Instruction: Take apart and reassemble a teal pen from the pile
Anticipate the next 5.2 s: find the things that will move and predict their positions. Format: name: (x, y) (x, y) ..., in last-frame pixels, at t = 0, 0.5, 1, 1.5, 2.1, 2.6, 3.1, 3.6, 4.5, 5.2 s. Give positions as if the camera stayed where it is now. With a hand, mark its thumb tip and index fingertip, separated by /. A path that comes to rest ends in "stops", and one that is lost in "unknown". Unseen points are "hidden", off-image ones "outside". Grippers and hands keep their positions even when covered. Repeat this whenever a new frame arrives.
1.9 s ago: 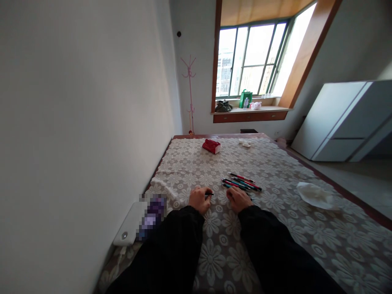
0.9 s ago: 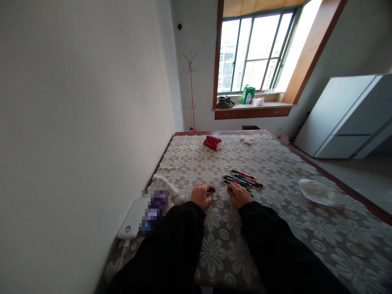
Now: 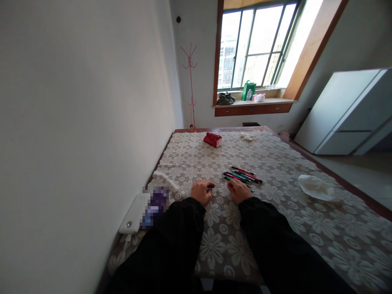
teal pen: (251, 191) (251, 191) (251, 191) (251, 191) (240, 190) (231, 187) (231, 191) (228, 190) stops
left hand: (211, 189)/(216, 187) (212, 190)/(217, 188) (217, 193)/(221, 191) (219, 194)/(223, 192) (213, 190)/(216, 188) (215, 191)/(218, 190) (219, 193)/(222, 191) (219, 194)/(220, 189) stops
right hand: (230, 186)/(228, 188) (229, 186)/(228, 188) (224, 189)/(224, 191) (221, 192)/(221, 190) (237, 191)/(234, 190) (230, 189)/(224, 189) (226, 194)/(222, 190) (224, 193)/(221, 189) (223, 191)/(222, 189) (225, 189)/(225, 192)

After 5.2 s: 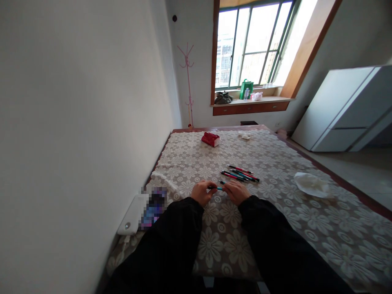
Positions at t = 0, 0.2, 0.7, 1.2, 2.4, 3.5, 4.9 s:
black pen grip section: (213, 188) (212, 188) (211, 186) (211, 181) (208, 184) (204, 182) (212, 179)
left hand: (216, 191)/(217, 188) (215, 190)/(217, 188) (215, 186)/(215, 184) (207, 177)/(208, 184) (203, 176)/(198, 189) (202, 174)/(197, 186) (220, 200)/(225, 192)
right hand: (222, 188)/(223, 191) (222, 188)/(223, 189) (223, 186)/(222, 188) (226, 183)/(224, 181) (226, 183)/(228, 191) (229, 188)/(223, 185) (234, 180)/(231, 178)

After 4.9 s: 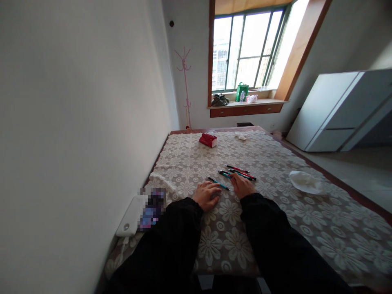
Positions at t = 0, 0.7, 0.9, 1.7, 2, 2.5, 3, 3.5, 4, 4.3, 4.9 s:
teal pen: (235, 176) (220, 184) (219, 184) (228, 187) (227, 187) (225, 188) (225, 186) (226, 188) (228, 186) (226, 186) (219, 191)
black pen grip section: hidden (210, 181) (209, 177) (214, 186) (213, 186) (213, 186) (214, 185) hidden hidden hidden (209, 189)
left hand: (219, 199)/(223, 191) (208, 179)/(207, 179) (209, 180)/(207, 174) (217, 189)/(217, 187) (217, 188)/(217, 185) (217, 188)/(218, 189) (219, 190)/(218, 185) (217, 188)/(217, 192) (218, 190)/(218, 191) (216, 186)/(217, 194) (213, 188)/(213, 189)
right hand: (232, 180)/(229, 178) (223, 187)/(219, 183) (221, 187)/(220, 186) (221, 185)/(222, 189) (225, 181)/(232, 194) (223, 183)/(231, 196) (223, 182)/(229, 193) (220, 185)/(226, 195) (220, 186)/(222, 190) (220, 188)/(221, 187) (218, 190)/(216, 189)

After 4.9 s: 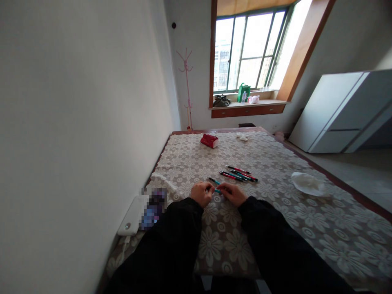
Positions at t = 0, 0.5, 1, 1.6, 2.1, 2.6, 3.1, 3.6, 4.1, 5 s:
teal pen: (219, 191) (223, 191) (222, 191) (222, 190) (223, 191) (226, 189) stops
right hand: (218, 190)/(216, 189) (220, 193)/(219, 192) (220, 192)/(218, 189) (220, 192)/(216, 189) (220, 191)/(218, 190) (223, 189)/(222, 189) (224, 189)/(223, 189) (223, 190)/(222, 190) (222, 191)/(221, 191) (225, 187)/(225, 187)

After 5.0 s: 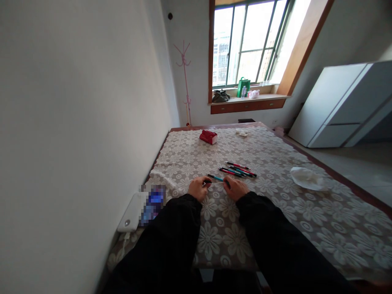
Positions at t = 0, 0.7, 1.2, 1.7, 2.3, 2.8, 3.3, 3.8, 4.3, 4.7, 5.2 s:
teal pen: (227, 185) hidden hidden hidden hidden hidden hidden hidden hidden (222, 193) (221, 195)
right hand: (224, 183)/(224, 183) (220, 190)/(217, 192) (221, 190)/(218, 190) (223, 187)/(222, 187) (221, 187)/(219, 186) (223, 185)/(219, 186) (223, 185)/(220, 185) (225, 186)/(221, 187) (225, 184)/(221, 182) (217, 193)/(216, 194) (225, 185)/(220, 185)

